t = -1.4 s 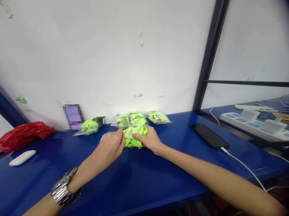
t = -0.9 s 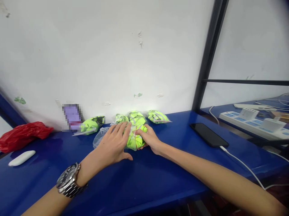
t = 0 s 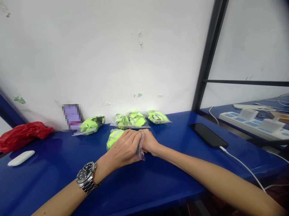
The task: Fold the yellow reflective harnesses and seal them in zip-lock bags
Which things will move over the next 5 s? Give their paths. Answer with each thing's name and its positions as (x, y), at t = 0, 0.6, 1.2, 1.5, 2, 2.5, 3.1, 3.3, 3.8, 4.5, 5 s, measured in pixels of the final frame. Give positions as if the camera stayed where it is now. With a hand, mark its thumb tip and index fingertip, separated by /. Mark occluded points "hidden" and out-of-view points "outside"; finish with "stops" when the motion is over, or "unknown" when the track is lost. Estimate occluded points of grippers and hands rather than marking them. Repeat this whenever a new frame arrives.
yellow reflective harness: (117, 139) (130, 133) (126, 135) (130, 142) (130, 140) (131, 143) (131, 144) (131, 147) stops
clear zip-lock bag: (123, 143) (130, 131) (125, 131) (129, 137) (129, 136) (130, 139) (130, 140) (130, 143) (130, 144) stops
left hand: (143, 151)/(144, 137) (122, 135)/(127, 128) (111, 123)/(109, 124) (112, 120)/(110, 117) (110, 123)/(109, 118) (114, 126)/(115, 126) (114, 126)/(113, 129) (114, 127)/(113, 129) (115, 129)/(113, 132) (120, 129)/(118, 132) (120, 130)/(118, 134)
right hand: (133, 143)/(138, 143) (139, 124)/(137, 119) (139, 121)/(140, 123) (143, 116)/(142, 113) (144, 121)/(144, 125) (143, 123)/(143, 126) (144, 124)/(148, 128) (145, 125)/(147, 128) (138, 126)/(141, 128) (140, 126)/(141, 128) (140, 127)/(141, 129)

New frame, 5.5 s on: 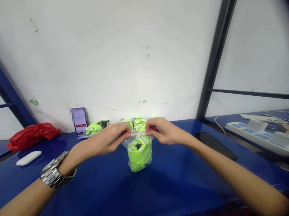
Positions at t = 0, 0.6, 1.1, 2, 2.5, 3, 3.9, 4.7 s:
yellow reflective harness: (140, 154) (140, 153) (139, 154) (139, 155) (137, 156) (136, 157) (136, 148) (136, 147)
clear zip-lock bag: (140, 151) (139, 150) (138, 151) (139, 153) (137, 154) (136, 154) (136, 146) (136, 146)
left hand: (130, 135)/(127, 138) (128, 136)/(128, 139) (128, 137)/(127, 140) (133, 138)/(131, 141) (133, 137)/(129, 142) (135, 136)/(132, 141) (131, 133)/(135, 137) (115, 137)/(117, 143)
right hand: (149, 133)/(150, 135) (148, 135)/(148, 136) (148, 135)/(150, 137) (141, 136)/(143, 139) (140, 136)/(143, 138) (147, 135)/(147, 139) (151, 136)/(149, 137) (157, 139)/(158, 140)

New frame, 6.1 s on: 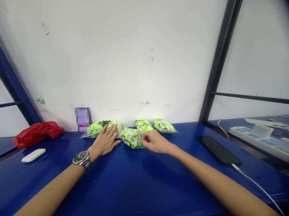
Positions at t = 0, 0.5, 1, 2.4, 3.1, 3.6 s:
yellow reflective harness: (132, 137) (134, 137) (133, 139) (134, 145) (132, 143) (130, 146)
clear zip-lock bag: (132, 139) (133, 139) (133, 140) (138, 145) (136, 144) (134, 148)
left hand: (120, 140)/(120, 131) (132, 149)/(131, 153) (131, 153)/(128, 159) (126, 139)/(127, 139) (124, 140)/(125, 138) (121, 137)/(114, 147)
right hand: (144, 141)/(145, 145) (137, 151)/(137, 155) (140, 148)/(141, 149) (154, 133)/(149, 130) (143, 149)/(142, 146) (138, 158)/(139, 153)

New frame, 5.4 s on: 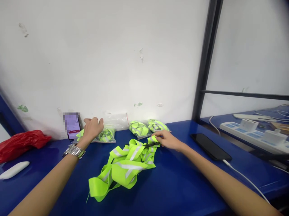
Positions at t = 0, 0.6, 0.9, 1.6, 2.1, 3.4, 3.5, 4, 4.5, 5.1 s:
yellow reflective harness: (129, 163) (134, 163) (134, 157) (127, 132) (131, 138) (133, 140) (132, 139) (132, 140) (133, 141) (133, 139)
clear zip-lock bag: (114, 122) (108, 140) stops
left hand: (105, 119)/(101, 121) (133, 184)/(134, 150) (117, 181)/(128, 145) unknown
right hand: (155, 139)/(151, 141) (150, 145)/(146, 139) (145, 142)/(148, 147) (134, 144)/(135, 141) (141, 170)/(135, 154) (141, 174)/(140, 158) (143, 172)/(140, 156) (143, 171)/(138, 153) (145, 166)/(139, 149) (147, 158)/(143, 141)

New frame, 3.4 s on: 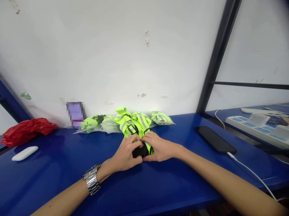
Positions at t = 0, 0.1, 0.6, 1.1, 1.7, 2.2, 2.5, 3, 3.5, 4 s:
left hand: (139, 156)/(141, 151) (139, 155)/(141, 148) (138, 159)/(141, 140) (137, 152)/(140, 136) (133, 146)/(127, 125) (134, 150)/(131, 127) (136, 153)/(134, 128) (138, 155)/(135, 130) (143, 151)/(151, 145) (135, 124)/(143, 124)
right hand: (144, 161)/(143, 147) (146, 160)/(143, 145) (146, 160)/(141, 142) (148, 155)/(143, 138) (151, 147)/(147, 130) (149, 150)/(142, 129) (149, 151)/(141, 128) (147, 154)/(138, 130) (144, 139)/(144, 126) (144, 142)/(141, 130)

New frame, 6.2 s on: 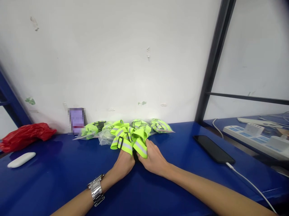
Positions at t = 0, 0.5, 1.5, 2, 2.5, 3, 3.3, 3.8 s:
yellow reflective harness: (131, 138) (127, 139) (127, 143) (128, 144) (129, 144) (129, 144) (129, 143) (132, 143)
left hand: (135, 148)/(139, 135) (133, 144)/(133, 137) (135, 148)/(138, 141) (142, 154)/(144, 145) (141, 157)/(146, 151) (141, 160)/(146, 155) (141, 158)/(144, 152) (134, 161)/(140, 156)
right hand: (141, 154)/(140, 148) (143, 153)/(140, 155) (140, 164)/(137, 151) (143, 156)/(142, 145) (144, 154)/(143, 148) (143, 161)/(146, 163) (144, 168)/(148, 168) (123, 131)/(128, 118)

